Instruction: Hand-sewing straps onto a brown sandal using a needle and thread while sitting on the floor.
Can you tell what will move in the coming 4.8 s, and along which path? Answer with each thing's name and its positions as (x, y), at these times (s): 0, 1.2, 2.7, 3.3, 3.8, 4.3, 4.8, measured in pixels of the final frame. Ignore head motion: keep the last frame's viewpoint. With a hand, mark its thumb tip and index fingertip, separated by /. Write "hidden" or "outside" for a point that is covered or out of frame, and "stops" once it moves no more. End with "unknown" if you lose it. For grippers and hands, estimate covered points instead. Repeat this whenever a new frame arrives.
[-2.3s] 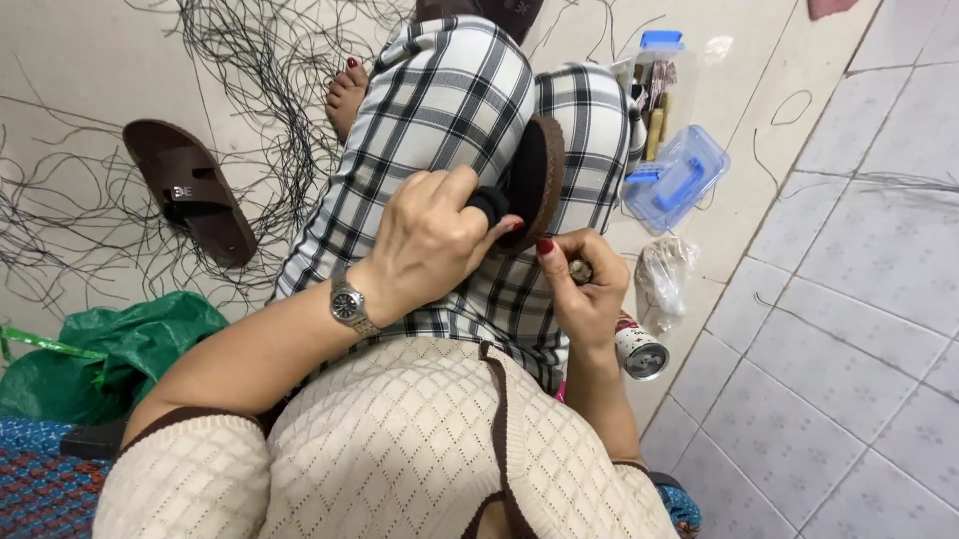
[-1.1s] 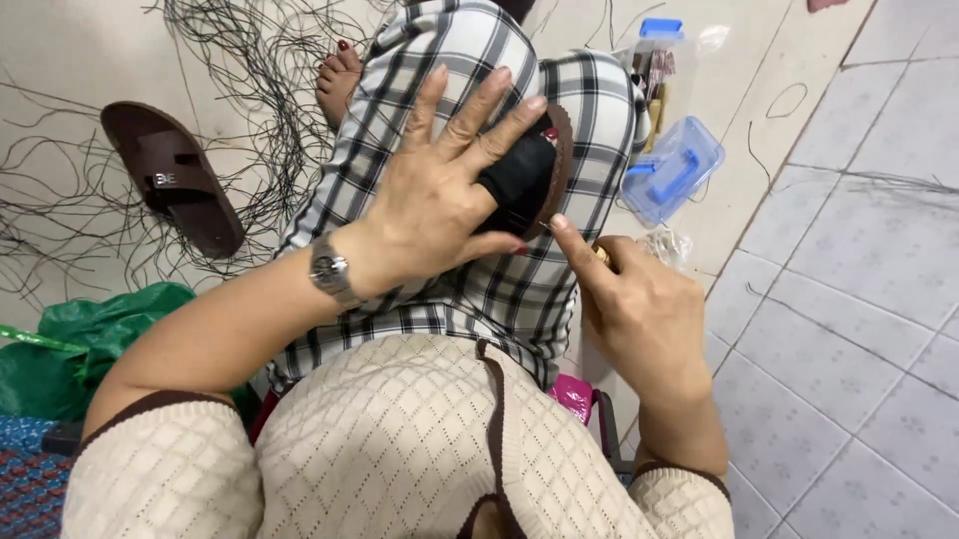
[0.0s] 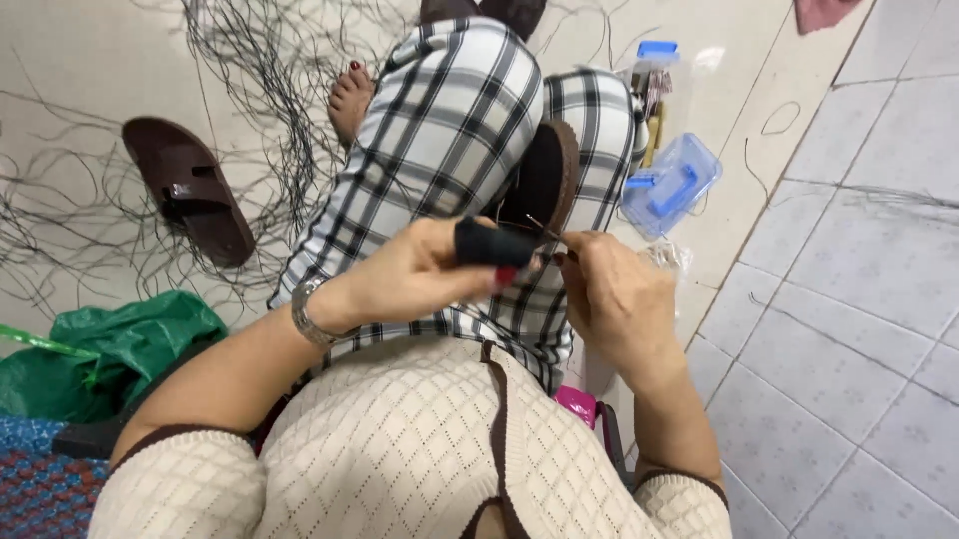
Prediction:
brown sandal: (545, 180) (538, 180) (540, 174) (531, 185) (544, 173) (524, 176) (538, 148)
wooden-handled sewing awl: (566, 250) (587, 267) (602, 273) (645, 303) (652, 255) (590, 233) (556, 203)
black sewing thread: (536, 228) (503, 211) (552, 247) (510, 214) (522, 211) (534, 207) hidden
left hand: (504, 282)/(524, 265) (494, 262)/(507, 253) (531, 236)/(523, 217) (444, 173)/(411, 165) (510, 226)/(483, 227) (515, 185)/(473, 201) (507, 209)/(479, 219)
right hand: (571, 250)/(568, 238) (598, 281)/(557, 223) (567, 273)/(572, 273) (639, 276)/(651, 248) (649, 238)/(662, 216) (555, 208)/(552, 221) (536, 176)/(561, 121)

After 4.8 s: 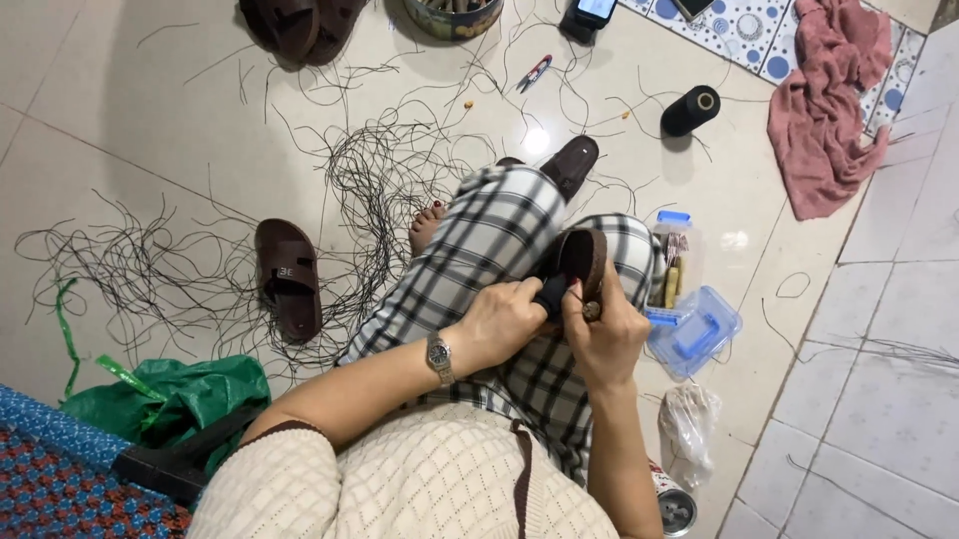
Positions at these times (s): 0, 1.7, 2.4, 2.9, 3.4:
brown sandal: (578, 266) (585, 280) (598, 290) (596, 284) (587, 291)
wooden-handled sewing awl: (590, 308) hidden (626, 371) (604, 336) (605, 357)
black sewing thread: hidden (532, 299) hidden hidden (580, 329)
left hand: (546, 314)/(522, 319) (368, 203)/(371, 195) (566, 327)/(586, 289) (567, 314)/(587, 275) (551, 355)/(554, 337)
right hand: (575, 286)/(598, 248) (608, 405)/(596, 374) (624, 391)/(606, 326) (610, 349)/(594, 318) (606, 363)/(600, 345)

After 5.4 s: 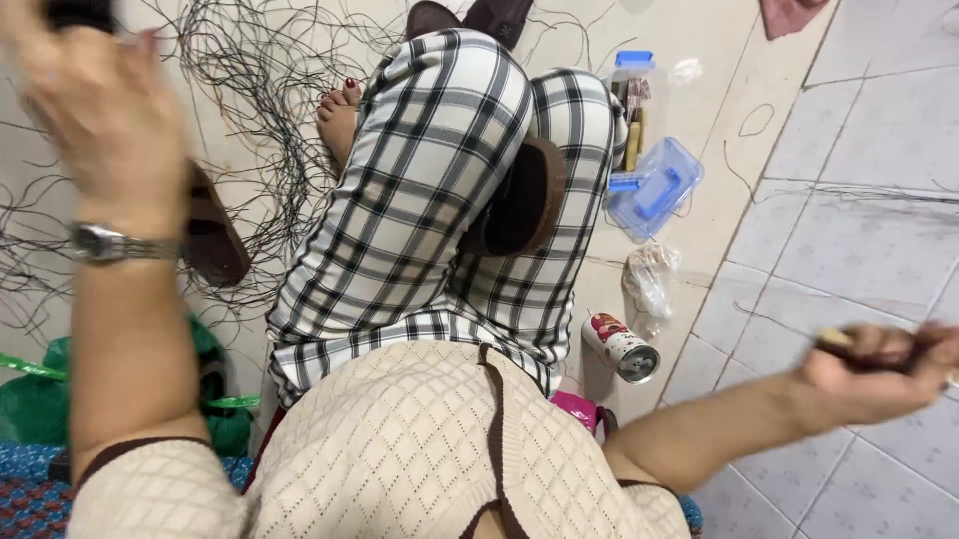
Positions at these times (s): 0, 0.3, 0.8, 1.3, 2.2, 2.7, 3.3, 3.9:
brown sandal: (524, 196) (524, 196) (545, 185) (531, 198) (556, 203) (552, 187) (553, 201) (539, 205)
wooden-handled sewing awl: (854, 346) (684, 286) (582, 269) (587, 270) (597, 272) (573, 258) (569, 264) (604, 313)
black sewing thread: hidden hidden (536, 239) (503, 225) hidden hidden (545, 248) (550, 270)
left hand: (164, 46)/outside (458, 236)/(465, 230) (521, 220)/(481, 240) (255, 114)/(252, 96) (535, 231)/(549, 202) (538, 227)/(528, 207) (512, 273)/(521, 251) (526, 261)/(527, 229)
right hand: (939, 357)/(940, 339) (674, 269)/(700, 234) (548, 247)/(544, 256) (590, 326)/(560, 290) (591, 291)/(563, 239) (577, 266)/(561, 230) (578, 277)/(568, 254) (561, 312)/(564, 301)

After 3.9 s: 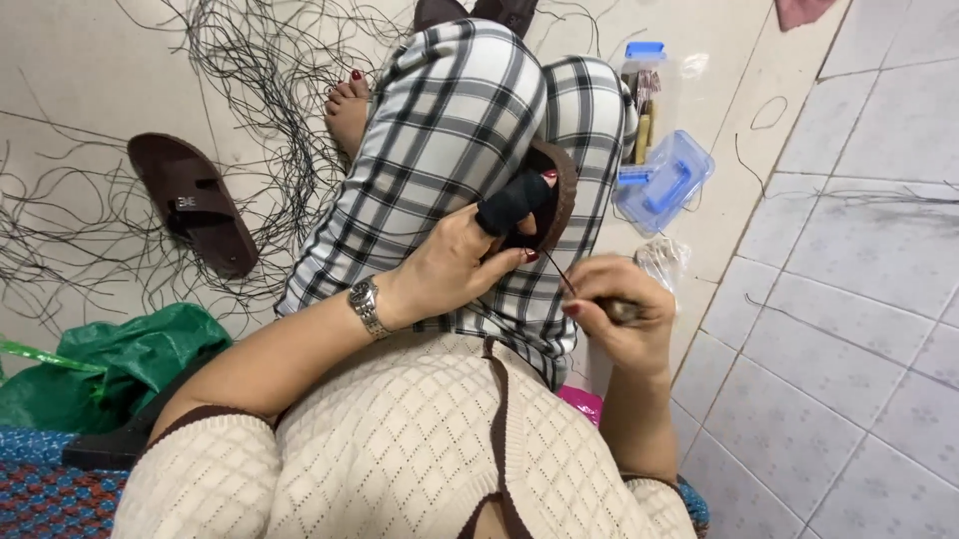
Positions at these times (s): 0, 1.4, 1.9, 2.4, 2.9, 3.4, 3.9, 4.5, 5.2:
brown sandal: (541, 198) (538, 191) (550, 177) (531, 196) (672, 96) (664, 106) (517, 156) (517, 156) (509, 143)
wooden-handled sewing awl: (608, 307) (711, 288) (591, 266) (562, 128) (687, 244) (645, 246) (591, 271) (570, 278) (556, 261)
black sewing thread: (553, 264) (518, 226) (544, 233) (488, 196) (456, 174) hidden hidden hidden hidden
left hand: (529, 255)/(530, 223) (470, 219)/(464, 209) (530, 218)/(485, 237) (523, 307)/(489, 300) (109, 92)/(50, 84) (459, 278)/(449, 256) (394, 219)/(358, 185) (276, 179)/(214, 163) (504, 237)/(506, 202)
right hand: (564, 306)/(568, 294) (703, 272)/(721, 241) (552, 243)/(550, 255) (544, 152)/(561, 102) (666, 217)/(694, 159) (611, 220)/(645, 166) (577, 281)/(563, 240) (561, 284)/(530, 252) (561, 279)/(528, 242)

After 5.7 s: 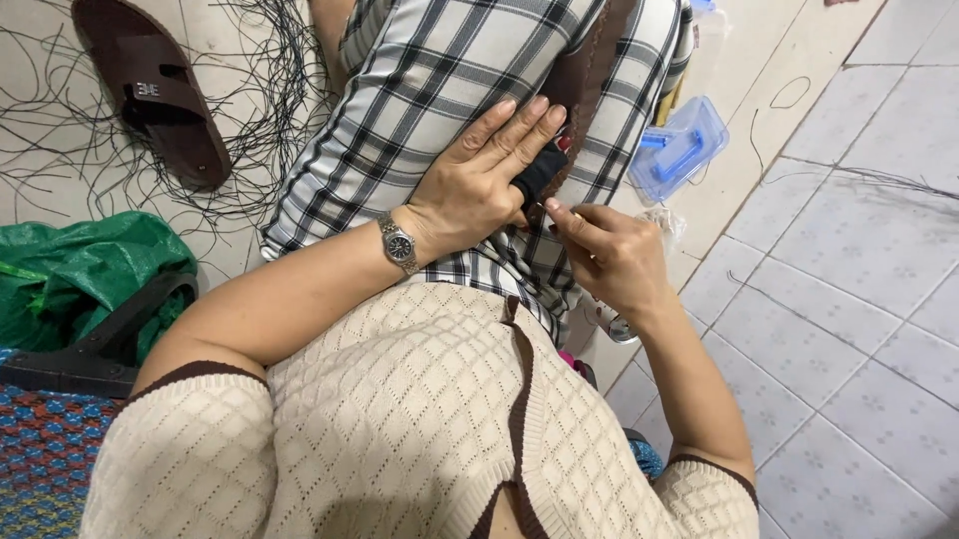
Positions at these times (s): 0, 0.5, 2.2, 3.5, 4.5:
brown sandal: (581, 90) (799, 69) stops
wooden-handled sewing awl: (572, 225) (560, 254) (560, 254) (594, 267) (585, 222)
black sewing thread: hidden hidden outside (575, 252) (571, 211)
left hand: (529, 187)/(527, 160) (254, 148)/(223, 162) outside (539, 265)/(541, 245) (542, 227)/(549, 204)
right hand: (571, 227)/(549, 206) (602, 123)/(626, 74) outside (615, 257)/(602, 252) (616, 227)/(610, 215)

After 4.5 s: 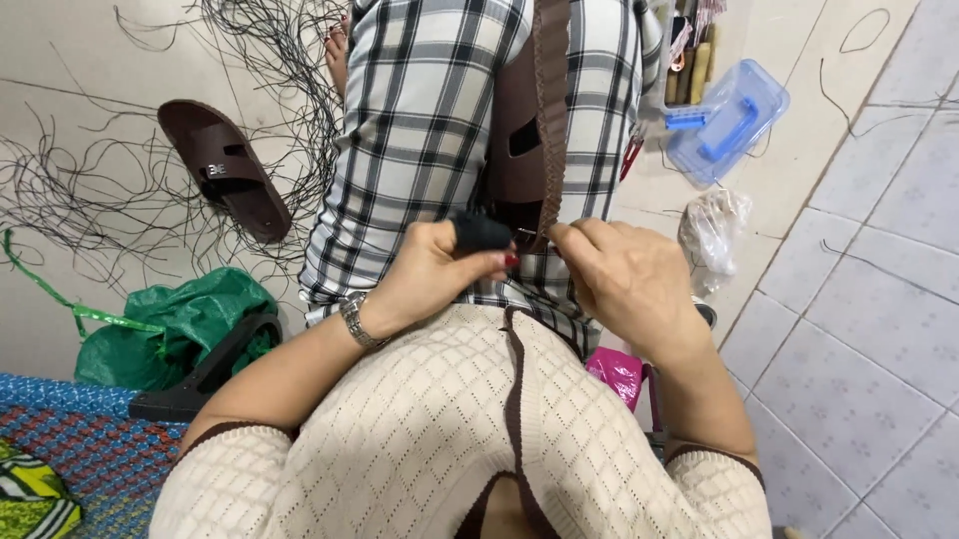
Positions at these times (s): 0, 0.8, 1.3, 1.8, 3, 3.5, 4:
brown sandal: (532, 117) (522, 95) stops
wooden-handled sewing awl: (560, 243) (650, 289) (804, 325) (927, 353) (646, 190) (732, 192) (614, 151)
black sewing thread: (529, 237) (564, 254) (645, 231) (567, 251) (493, 168) (583, 145) (307, 86)
left hand: (502, 256)/(506, 234) (539, 254)/(517, 212) (584, 267)/(576, 217) outside (202, 103)/(175, 52) (220, 114)/(191, 147) (176, 103)/(150, 93)
right hand: (572, 246)/(562, 236) (647, 308)/(605, 261) outside outside (596, 189)/(592, 183) (695, 185)/(702, 169) (590, 124)/(595, 102)

